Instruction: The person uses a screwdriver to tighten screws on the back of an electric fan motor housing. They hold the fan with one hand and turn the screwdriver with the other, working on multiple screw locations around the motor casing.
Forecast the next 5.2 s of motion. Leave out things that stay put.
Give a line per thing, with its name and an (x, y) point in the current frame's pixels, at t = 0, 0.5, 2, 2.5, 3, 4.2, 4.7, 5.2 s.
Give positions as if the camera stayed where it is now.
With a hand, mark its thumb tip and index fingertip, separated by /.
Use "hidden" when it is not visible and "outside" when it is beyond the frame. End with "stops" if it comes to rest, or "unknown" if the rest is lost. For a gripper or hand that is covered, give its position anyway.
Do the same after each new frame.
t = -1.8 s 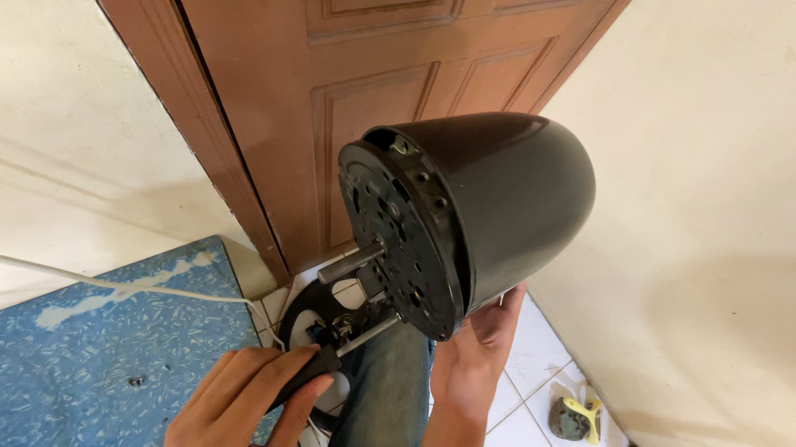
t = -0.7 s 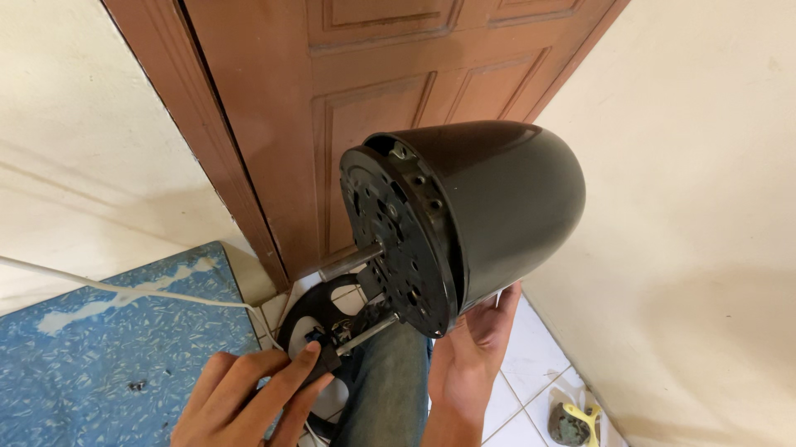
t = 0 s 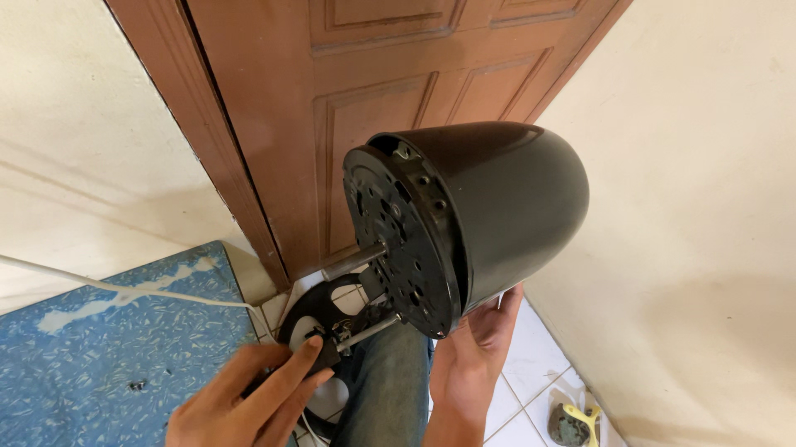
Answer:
black-handled screwdriver: (330, 353) (325, 359) (315, 342) (321, 350) (323, 351) (328, 357) (343, 364) (349, 365)
black electric fan with domed motor housing: (466, 225) (459, 225) (453, 215) (455, 218) (457, 219) (453, 218) stops
left hand: (323, 379)/(314, 342) (305, 372)/(299, 352) (297, 371)/(299, 350) (302, 369)/(299, 359) (312, 373)/(307, 359) (318, 378)/(311, 357) (332, 388)/(323, 359) (343, 390)/(334, 361)
right hand: (453, 304)/(503, 260) (450, 302)/(496, 259) (448, 295)/(498, 253) (449, 299)/(499, 256) (450, 299)/(499, 258) (455, 298)/(501, 257) (458, 290)/(483, 245) (435, 314)/(488, 262)

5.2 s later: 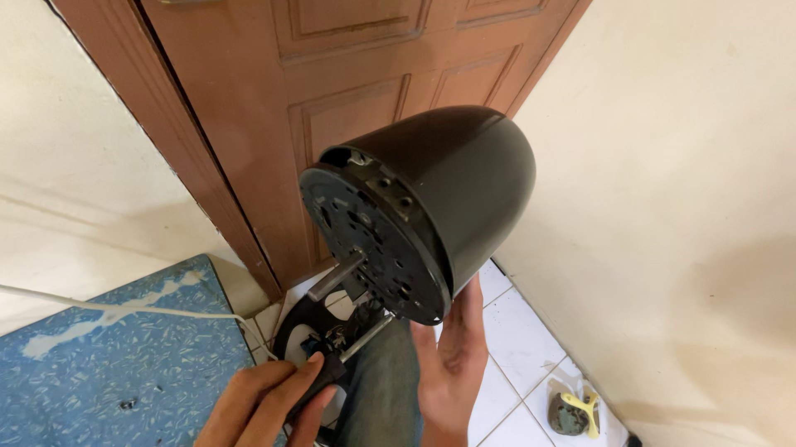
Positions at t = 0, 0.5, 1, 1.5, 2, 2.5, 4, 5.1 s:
black-handled screwdriver: (333, 366) (342, 364) (346, 361) (350, 369) (357, 371) (366, 373) (453, 362) (437, 364)
black electric fan with domed motor housing: (419, 211) (420, 205) (424, 205) (423, 204) (423, 204) (423, 204) (401, 172) (418, 176)
left hand: (328, 391)/(317, 363) (336, 394)/(327, 358) (340, 391)/(333, 358) (351, 392)/(337, 363) (363, 387)/(349, 365) (362, 393)/(348, 367) (391, 284)/(339, 248) (464, 282)/(484, 198)
right hand: (413, 310)/(464, 255) (395, 312)/(416, 280) (395, 300)/(414, 285) (402, 353)/(420, 328) (373, 406)/(372, 390) (345, 423)/(373, 377) (441, 378)/(473, 371) (428, 376)/(460, 359)

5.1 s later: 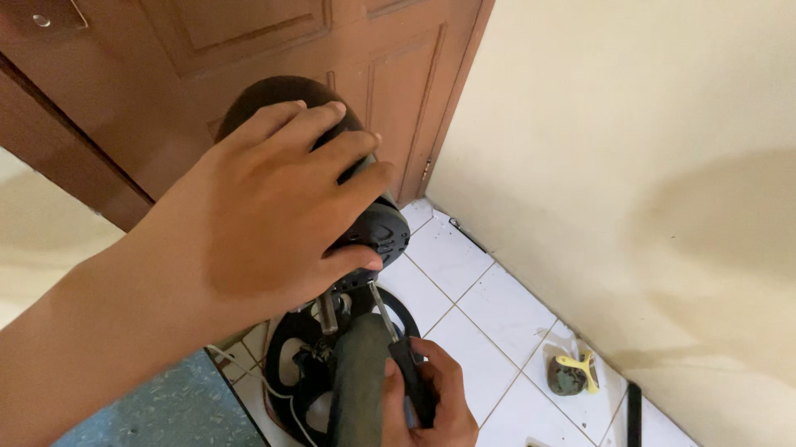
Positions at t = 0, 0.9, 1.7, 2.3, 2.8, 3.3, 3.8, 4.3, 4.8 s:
left hand: (376, 267)/(378, 181) (356, 247)/(407, 206) (375, 250)/(415, 207) (368, 242)/(411, 206) (357, 231)/(417, 204) (345, 238)/(409, 210) (349, 241)/(410, 210) stops
right hand: (392, 365)/(423, 342) (391, 364)/(424, 349) (390, 357)/(404, 353) (397, 355)/(377, 391) (386, 367)/(416, 354) (390, 360)/(416, 349) (390, 356)/(403, 357) (394, 350)/(384, 371) (405, 346)/(377, 381)

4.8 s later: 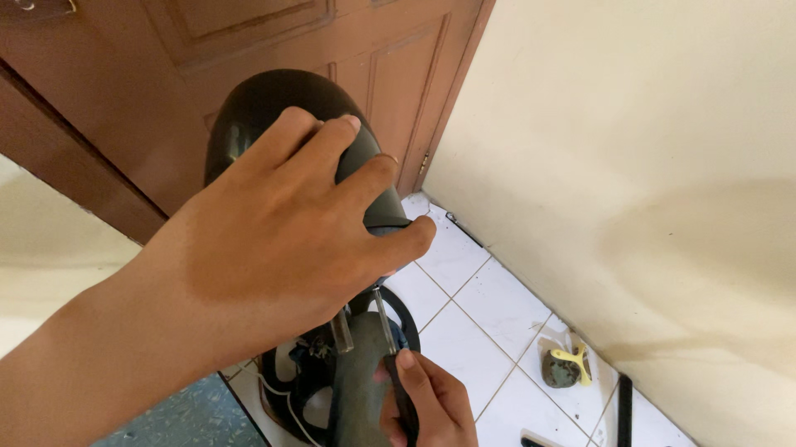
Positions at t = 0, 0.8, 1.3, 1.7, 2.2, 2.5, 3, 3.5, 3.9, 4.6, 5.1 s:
left hand: (356, 253)/(415, 222) (356, 260)/(420, 220) (356, 271)/(421, 230) (357, 268)/(421, 228) (360, 271)/(418, 229) (364, 273)/(421, 228) (367, 271)/(417, 228) (364, 273)/(418, 230) (350, 274)/(416, 231) (359, 272)/(415, 226) (363, 275)/(412, 228)
right hand: (410, 349)/(382, 384) (394, 369)/(418, 351) (392, 373)/(417, 354) (393, 373)/(409, 362) (404, 369)/(389, 380) (407, 370)/(384, 384) (420, 370)/(388, 393) (397, 368)/(423, 355) (391, 370)/(412, 359) (396, 363)/(402, 367) (402, 361)/(387, 386)

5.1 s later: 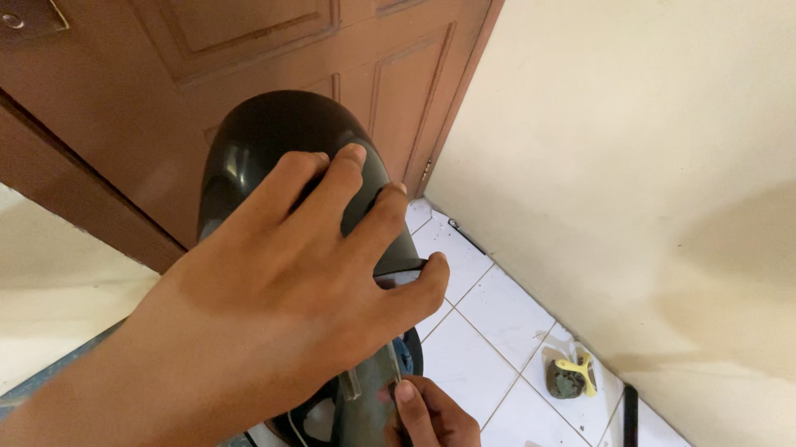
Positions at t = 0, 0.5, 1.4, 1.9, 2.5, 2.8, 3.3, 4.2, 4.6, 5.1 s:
right hand: (405, 376)/(389, 400) (421, 379)/(391, 406) (395, 389)/(423, 386) (400, 382)/(413, 383) (414, 373)/(395, 394) (421, 373)/(388, 395) (390, 391)/(420, 371) (397, 392)/(418, 381) (400, 381)/(412, 385) (404, 382)/(404, 390)

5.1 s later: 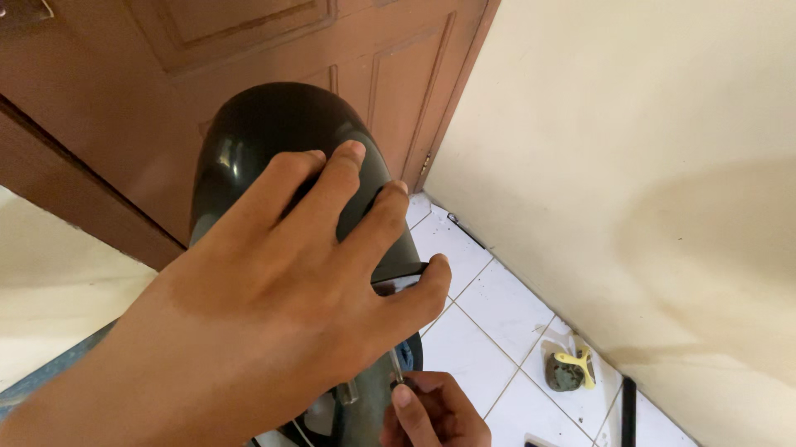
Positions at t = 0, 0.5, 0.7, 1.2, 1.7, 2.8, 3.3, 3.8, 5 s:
left hand: (360, 307)/(422, 260) (367, 310)/(416, 258) (367, 310)/(419, 257) (370, 310)/(418, 259) (371, 311)/(419, 260) (366, 303)/(416, 256) (376, 309)/(419, 261) (379, 306)/(413, 261) (371, 310)/(423, 264)
right hand: (402, 378)/(403, 386) (404, 381)/(388, 386) (408, 379)/(388, 392) (414, 377)/(384, 397) (420, 374)/(381, 400) (391, 384)/(406, 375) (405, 373)/(394, 385) (416, 378)/(383, 396) (391, 385)/(413, 372)

